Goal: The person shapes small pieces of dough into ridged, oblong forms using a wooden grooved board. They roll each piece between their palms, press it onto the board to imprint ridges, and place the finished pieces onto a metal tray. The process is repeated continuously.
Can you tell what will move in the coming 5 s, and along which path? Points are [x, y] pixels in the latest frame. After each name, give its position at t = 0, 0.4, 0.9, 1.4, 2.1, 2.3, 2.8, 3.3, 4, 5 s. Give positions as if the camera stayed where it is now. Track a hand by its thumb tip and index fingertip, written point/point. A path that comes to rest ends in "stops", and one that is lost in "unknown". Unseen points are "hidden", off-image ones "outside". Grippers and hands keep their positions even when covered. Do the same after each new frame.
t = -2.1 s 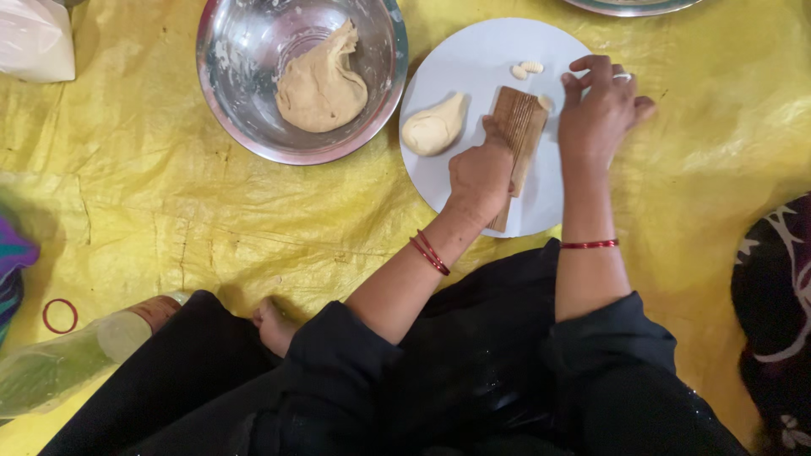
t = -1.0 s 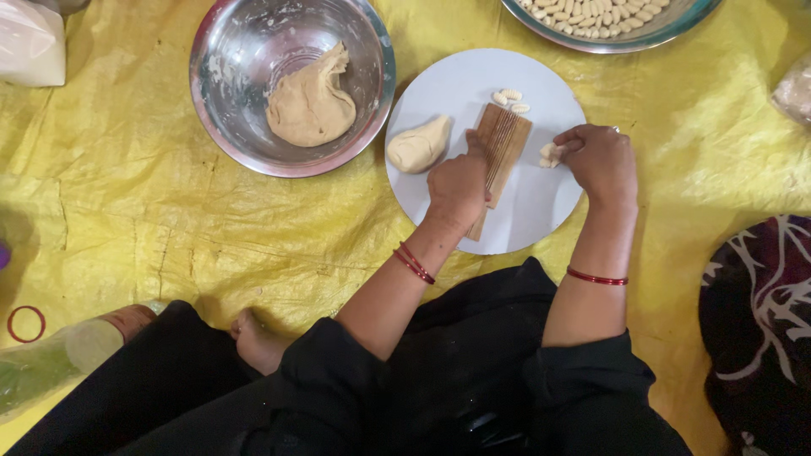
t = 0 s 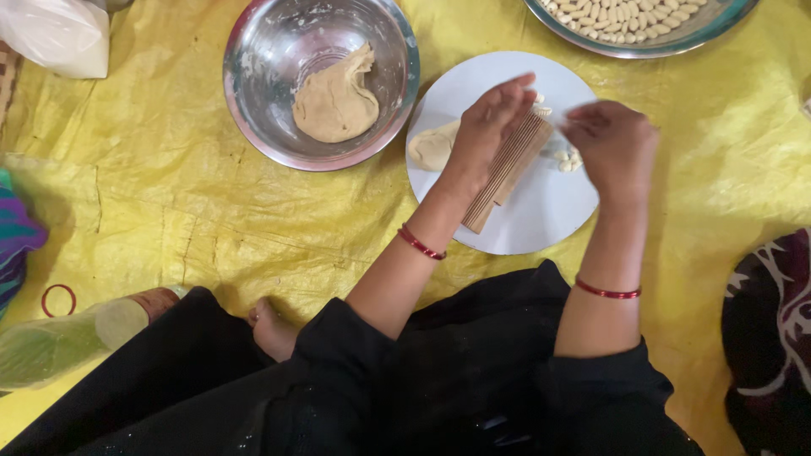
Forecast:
wooden grooved board: [508, 168] [508, 168] [508, 168] [508, 168] [508, 168] [508, 168] [511, 153] [503, 152] [506, 150] [459, 205]
small dough piece: hidden hidden hidden hidden [494, 135] [534, 115] [518, 152] [511, 147] [534, 123] [535, 113]
left hand: [511, 91]/[528, 78] [541, 92]/[572, 75] [501, 105]/[581, 111] [497, 92]/[524, 146] [458, 47]/[533, 36] [520, 59]/[522, 51] [497, 163]/[485, 152] [492, 181]/[479, 147] [486, 181]/[478, 142] [518, 132]/[513, 105]
right hand: [562, 129]/[572, 117] [494, 122]/[504, 54] [458, 167]/[480, 52] [452, 160]/[450, 97] [494, 150]/[504, 128] [534, 130]/[546, 110] [517, 154]/[531, 148] [514, 149]/[538, 128] [549, 132]/[572, 111] [571, 142]/[574, 135]

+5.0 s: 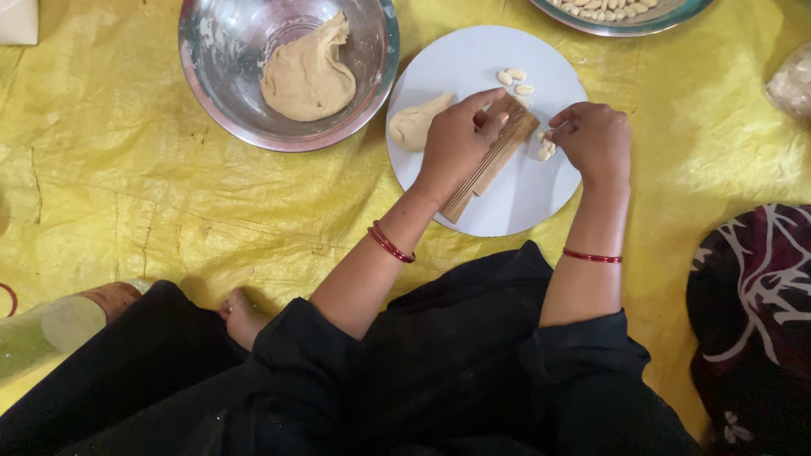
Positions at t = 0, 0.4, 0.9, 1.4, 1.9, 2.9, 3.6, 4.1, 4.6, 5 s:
wooden grooved board: [492, 157] [492, 157] [492, 157] [492, 157] [492, 157] [492, 130] [483, 133] [489, 130] stops
small dough piece: [549, 134] hidden hidden hidden [480, 147] [503, 141] [508, 123] [514, 103] [513, 106] [535, 98]
left hand: [507, 121]/[501, 92] [503, 85]/[554, 87] [480, 80]/[539, 76] [464, 76]/[544, 94] [461, 80]/[526, 95] [499, 150]/[484, 148] [482, 174]/[472, 156] [482, 174]/[473, 160] [481, 178]/[471, 158] [482, 184]/[470, 158]
right hand: [553, 132]/[556, 125] [482, 115]/[486, 61] [427, 123]/[445, 54] [441, 118]/[461, 55] [510, 99]/[511, 40] [504, 144]/[514, 135] [512, 113]/[533, 96] [520, 105]/[528, 101] [510, 115]/[527, 89] [543, 97]/[537, 92]

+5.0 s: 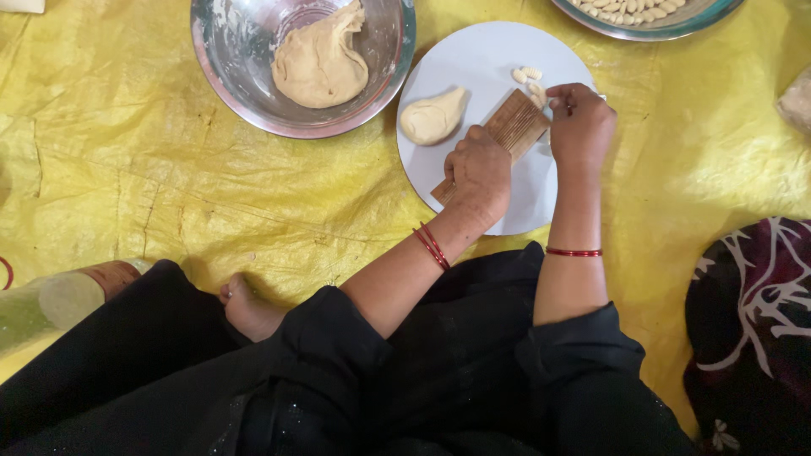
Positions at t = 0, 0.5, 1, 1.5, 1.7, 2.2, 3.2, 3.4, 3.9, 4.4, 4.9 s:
wooden grooved board: [507, 132] [507, 132] [509, 132] [512, 132] [517, 136] [507, 168] stops
small dough piece: [553, 101] [556, 77] stops
small dough piece: hidden hidden hidden hidden [564, 159] [523, 132] [510, 129] [538, 152] hidden hidden hidden
left hand: [490, 186]/[479, 158] [489, 182]/[479, 155] [489, 177]/[480, 157] [491, 158]/[482, 148] [495, 159]/[491, 142] [489, 73]/[535, 76] [520, 97]/[540, 89] [553, 118]/[585, 94] [537, 116]/[544, 73] [506, 93]/[547, 64] [488, 77]/[561, 106]
right hand: [560, 101]/[554, 95] [566, 115]/[547, 98] [585, 117]/[589, 76] [571, 153]/[579, 124] [559, 167]/[576, 141] [538, 127]/[543, 114] [594, 110]/[591, 113] [593, 86]/[612, 43] [480, 124]/[527, 25] [458, 158]/[498, 61] [451, 163]/[486, 71]

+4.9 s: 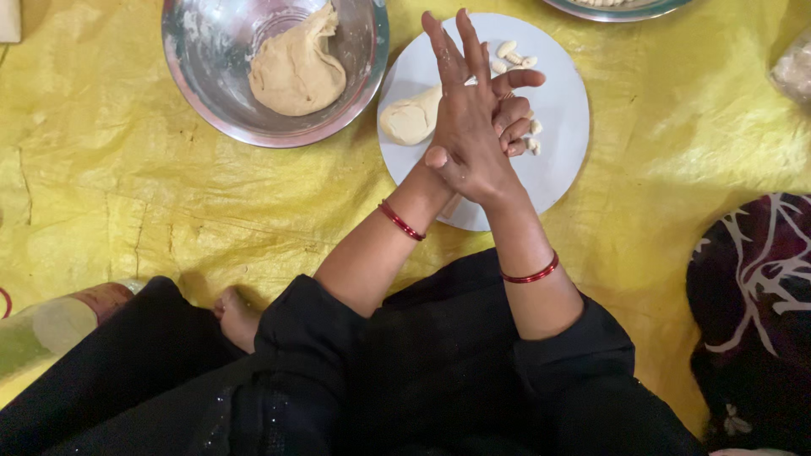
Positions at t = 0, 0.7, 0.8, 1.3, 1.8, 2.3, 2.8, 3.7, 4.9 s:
wooden grooved board: [450, 203] [450, 203] [450, 203] [484, 121] [485, 116] [490, 120] [492, 121] hidden hidden
small dough piece: hidden [481, 106] [511, 86] [495, 125] [496, 118] [511, 104] [537, 87] hidden [553, 67]
small dough piece: [535, 125] [535, 125] [535, 125] [535, 125] [535, 125] [535, 125] [535, 125] [497, 121] hidden
left hand: [458, 63]/[536, 85] [429, 8]/outside [508, 32]/[517, 28] [478, 161]/[472, 129] [479, 164]/[470, 137] [481, 170]/[465, 128] [477, 168]/[465, 134] [518, 71]/[542, 59] [496, 76]/[539, 64]
right hand: [427, 154]/[455, 57] [476, 117]/[486, 95] [506, 95]/[517, 75] [491, 131]/[507, 122] [492, 125]/[519, 101] [518, 95]/[540, 83] [531, 89]/[552, 74] [527, 85]/[533, 63] [500, 72]/[557, 30]

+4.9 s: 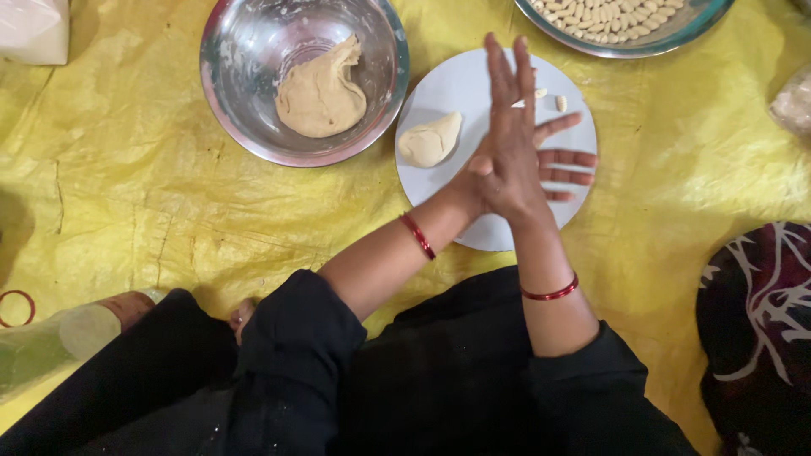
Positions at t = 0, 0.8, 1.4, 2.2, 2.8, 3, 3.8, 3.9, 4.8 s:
wooden grooved board: hidden [477, 203] [499, 147] [496, 145] [500, 146] [500, 145] [471, 175] [461, 187] [461, 187]
small dough piece: hidden [495, 151] [521, 135] [510, 141] [521, 129] [536, 113] hidden hidden hidden
small dough piece: [542, 167] [542, 167] [542, 167] [542, 167] [542, 167] [542, 167] [504, 163] [491, 201] [472, 179]
left hand: [506, 107]/[545, 96] [455, 66]/[543, 60] [486, 171]/[460, 130] [489, 196]/[475, 149] [491, 197]/[477, 154] [487, 199]/[473, 154] [481, 69]/[548, 69] [522, 111]/[540, 89] [456, 286]/[459, 281]
right hand: [509, 103]/[563, 66] [502, 165]/[505, 136] [516, 135]/[528, 127] [510, 143]/[534, 116] [518, 149]/[540, 120] [549, 113]/[557, 105] [537, 98]/[534, 46] [485, 124]/[495, 54] [541, 88]/[543, 84]

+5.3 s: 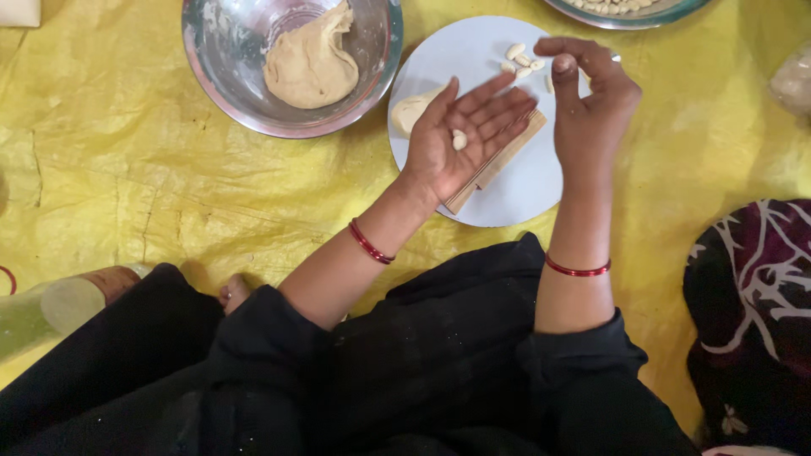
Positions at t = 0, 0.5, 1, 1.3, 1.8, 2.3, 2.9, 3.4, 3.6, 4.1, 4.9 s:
wooden grooved board: [497, 160] [497, 160] [497, 160] [497, 160] [497, 160] [497, 160] [507, 120] [504, 126] stops
small dough piece: [459, 139] hidden hidden hidden [503, 139] [554, 85] [513, 127] [518, 119] [539, 94] stops
left hand: [454, 87]/[507, 85] [479, 94]/[527, 79] [554, 123]/[520, 39] [486, 72]/[570, 87] [487, 49]/[563, 66] [520, 28]/[529, 32] [493, 150]/[477, 105] [482, 145]/[472, 102] stops
right hand: [556, 49]/[544, 48] [452, 93]/[494, 12] [457, 127]/[485, 32] [439, 123]/[483, 28] [586, 85]/[534, 46] [535, 92]/[551, 74] [504, 135]/[530, 110] [521, 113]/[557, 89] [540, 94]/[572, 79] [557, 84]/[566, 84] [579, 99]/[567, 70]

